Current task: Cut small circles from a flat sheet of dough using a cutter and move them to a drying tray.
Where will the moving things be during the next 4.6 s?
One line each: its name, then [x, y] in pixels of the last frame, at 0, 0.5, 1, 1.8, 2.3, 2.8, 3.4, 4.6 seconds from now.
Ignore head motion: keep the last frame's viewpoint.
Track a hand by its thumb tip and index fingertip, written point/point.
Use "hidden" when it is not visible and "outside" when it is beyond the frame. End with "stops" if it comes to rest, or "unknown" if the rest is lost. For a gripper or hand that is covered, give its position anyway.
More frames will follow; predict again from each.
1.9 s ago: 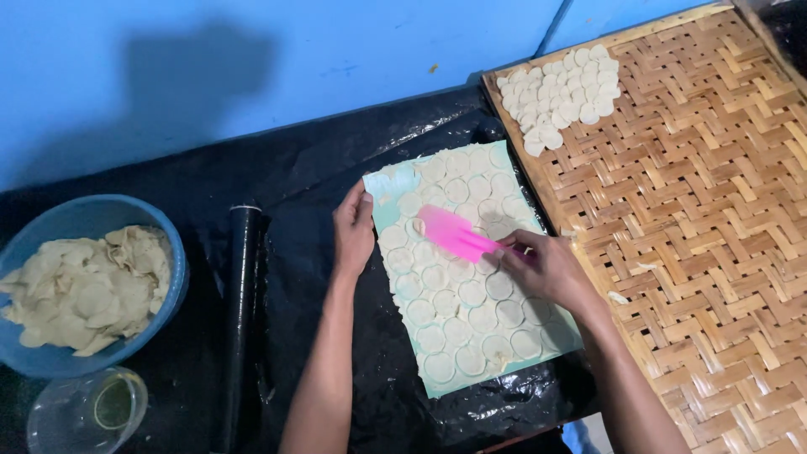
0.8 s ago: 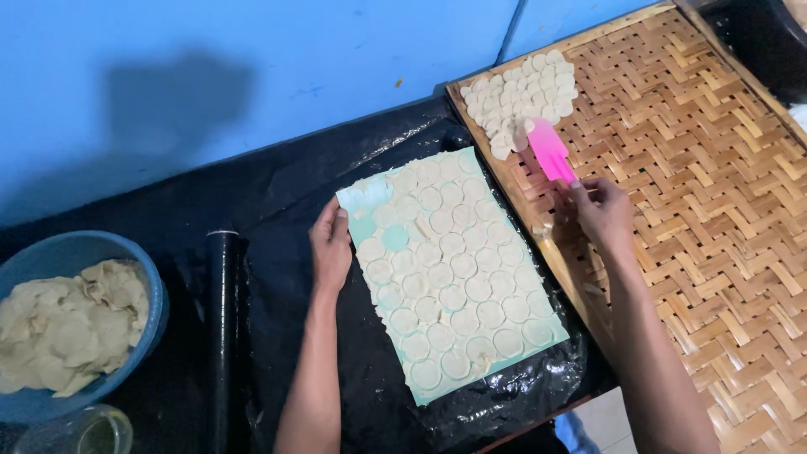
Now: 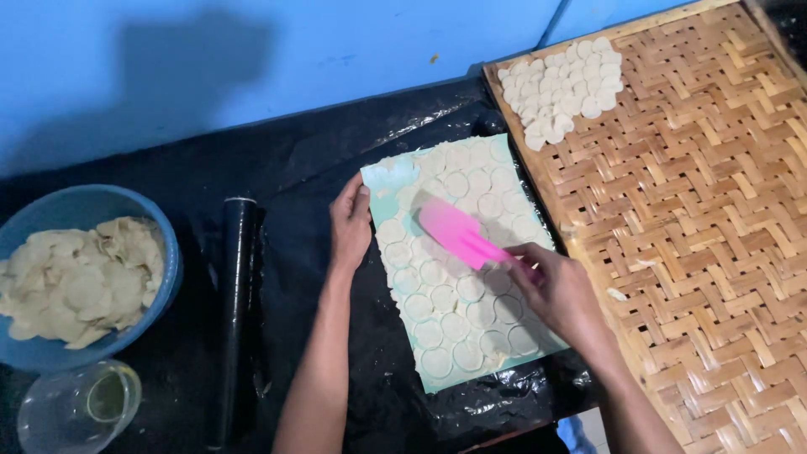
pink spatula: [467, 241] [443, 229] [451, 243] [438, 247] [438, 241] [452, 212] [605, 156] [513, 216]
small dough circle: [392, 232] [392, 232] [392, 232] [389, 233] [391, 222] [409, 183] [583, 116] [551, 128]
right hand: [510, 264]/[512, 249] [482, 255]/[483, 242] [492, 268]/[495, 251] [475, 264]/[478, 253] [476, 262]/[475, 269] [492, 238]/[487, 237] [627, 190]/[630, 192] [545, 252]/[548, 241]

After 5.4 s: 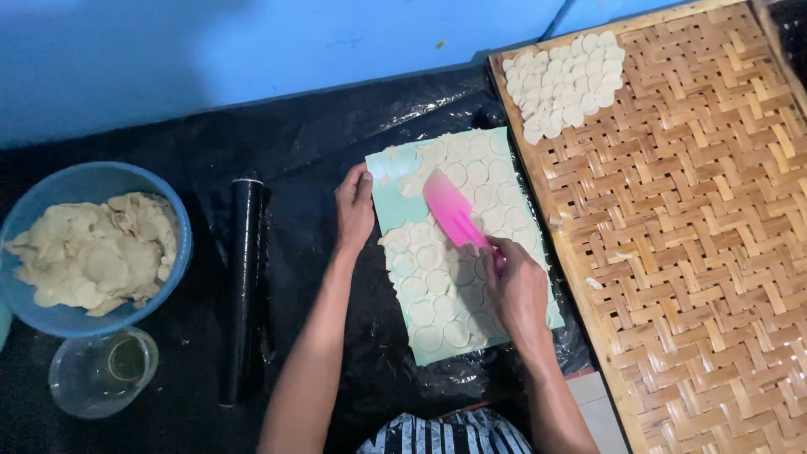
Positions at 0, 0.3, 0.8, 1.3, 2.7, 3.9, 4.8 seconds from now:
pink spatula: [458, 219] [454, 217] [455, 210] [457, 204] [612, 154] [499, 207] [497, 203]
small dough circle: [411, 185] [411, 185] [411, 185] [408, 187] [595, 118] stops
small dough circle: hidden hidden hidden hidden [457, 179] [457, 179] [468, 166]
right hand: [485, 252]/[490, 239] [480, 251]/[486, 241] [483, 243]/[489, 233] [486, 235]/[489, 224] [626, 188]/[631, 190] [522, 242]/[528, 233] [526, 245]/[518, 243]

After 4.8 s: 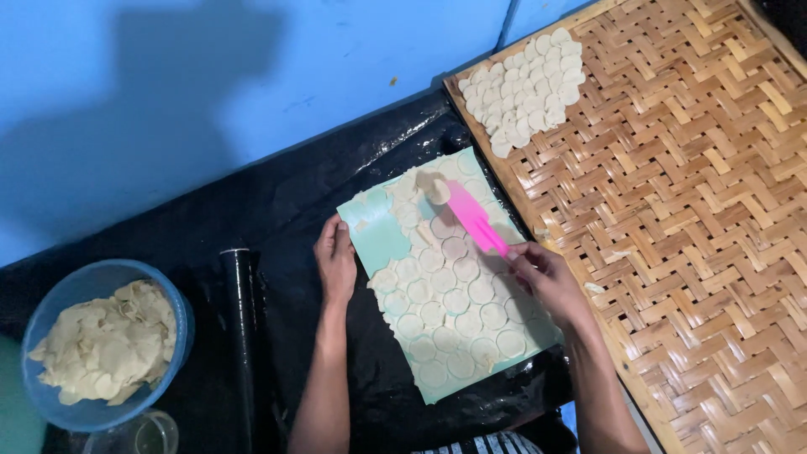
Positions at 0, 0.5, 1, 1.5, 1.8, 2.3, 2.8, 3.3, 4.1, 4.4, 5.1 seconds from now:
pink spatula: [475, 221] [595, 131] [604, 136] [603, 131] [602, 137] [527, 175] [459, 236] [462, 232] [444, 234] [489, 211] [608, 126]
small dough circle: [438, 192] [574, 94] [578, 106] [576, 94] [569, 110] [569, 110] [569, 110] [569, 110] [569, 110] [569, 110] hidden
small dough circle: hidden hidden hidden hidden hidden [408, 215] [408, 215] [408, 215] [405, 210] [451, 183] [585, 89]
right hand: [514, 258]/[506, 256] [614, 172]/[619, 172] [619, 171]/[630, 166] [620, 172]/[627, 166] [621, 172]/[629, 163] [561, 212]/[566, 200] [495, 264]/[498, 252] [497, 259]/[503, 250] [486, 263]/[483, 262] [526, 247]/[519, 245] [631, 162]/[628, 164]

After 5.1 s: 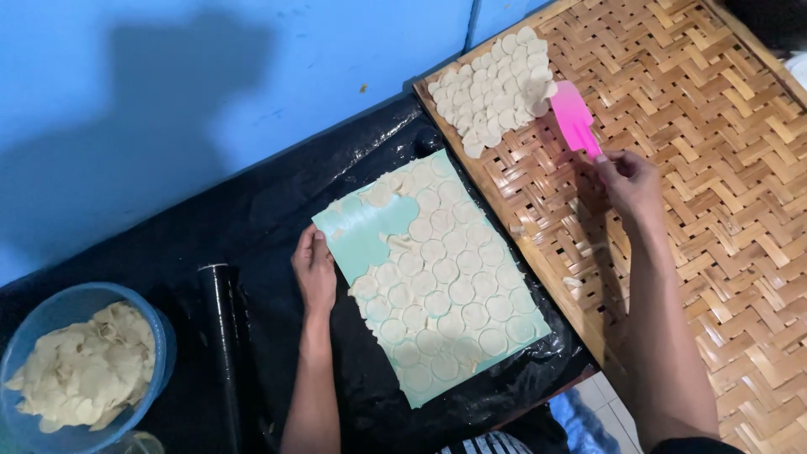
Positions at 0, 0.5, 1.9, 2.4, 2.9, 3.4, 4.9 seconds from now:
pink spatula: [575, 124] [591, 128] [419, 210] [415, 223] [492, 174] [572, 107] [464, 235]
small dough circle: [377, 195] [377, 195] [377, 195] [376, 207] [460, 144] [547, 78] [540, 86]
right hand: [600, 158]/[598, 160] [612, 157]/[621, 150] [455, 233]/[459, 225] [460, 246]/[454, 242] [526, 209]/[521, 202] [595, 138]/[602, 136] [505, 263]/[504, 245]

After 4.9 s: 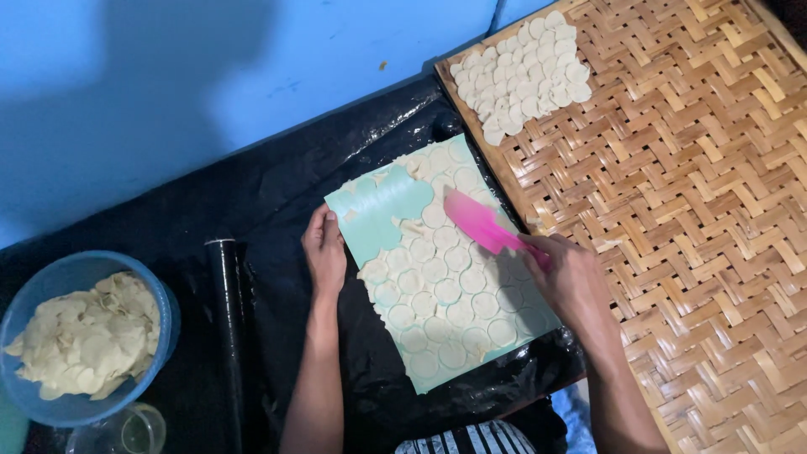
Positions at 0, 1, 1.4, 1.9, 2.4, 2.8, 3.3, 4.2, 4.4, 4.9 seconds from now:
pink spatula: [483, 224] [474, 219] [470, 230] [485, 205] [631, 106] [627, 100] [580, 125] [422, 163] [377, 160] [407, 139]
small dough circle: [434, 216] [434, 216] [432, 214] [448, 177] [614, 70] [602, 68] [596, 74] stops
right hand: [524, 256]/[524, 237] [520, 245]/[516, 228] [513, 249]/[513, 235] [525, 235]/[524, 223] [651, 142]/[660, 135] [648, 136]/[653, 119] [610, 172]/[617, 154] [452, 202]/[460, 188] [424, 185]/[418, 165] [441, 179]/[444, 165]

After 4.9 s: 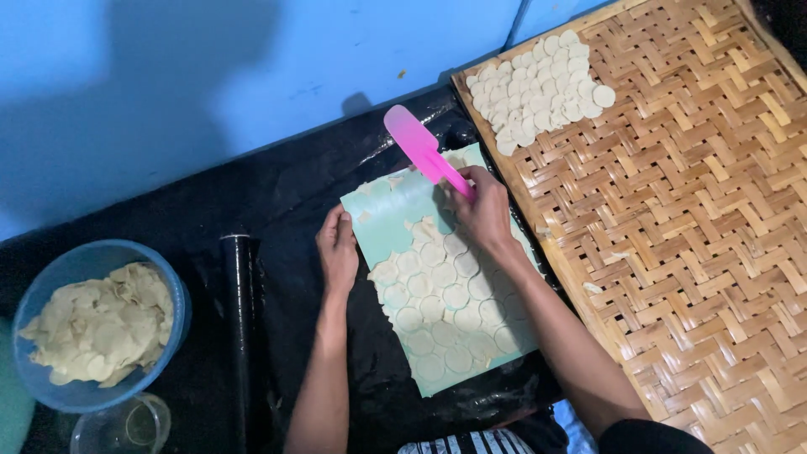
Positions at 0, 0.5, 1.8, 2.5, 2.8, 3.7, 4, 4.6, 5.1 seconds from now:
pink spatula: [422, 151] [396, 171] [474, 202] [469, 201] [463, 197] [468, 206] [525, 187] [632, 102] [640, 94]
small dough circle: hidden hidden [432, 176] [432, 176] [430, 176] [435, 181] [497, 152] [606, 71] [603, 82]
right hand: [453, 191]/[457, 178] [423, 211]/[426, 201] [499, 237]/[503, 217] [496, 232]/[496, 217] [492, 231]/[490, 212] [501, 243]/[492, 233] [547, 232]/[539, 221] [647, 133]/[654, 126] [660, 132]/[660, 110]

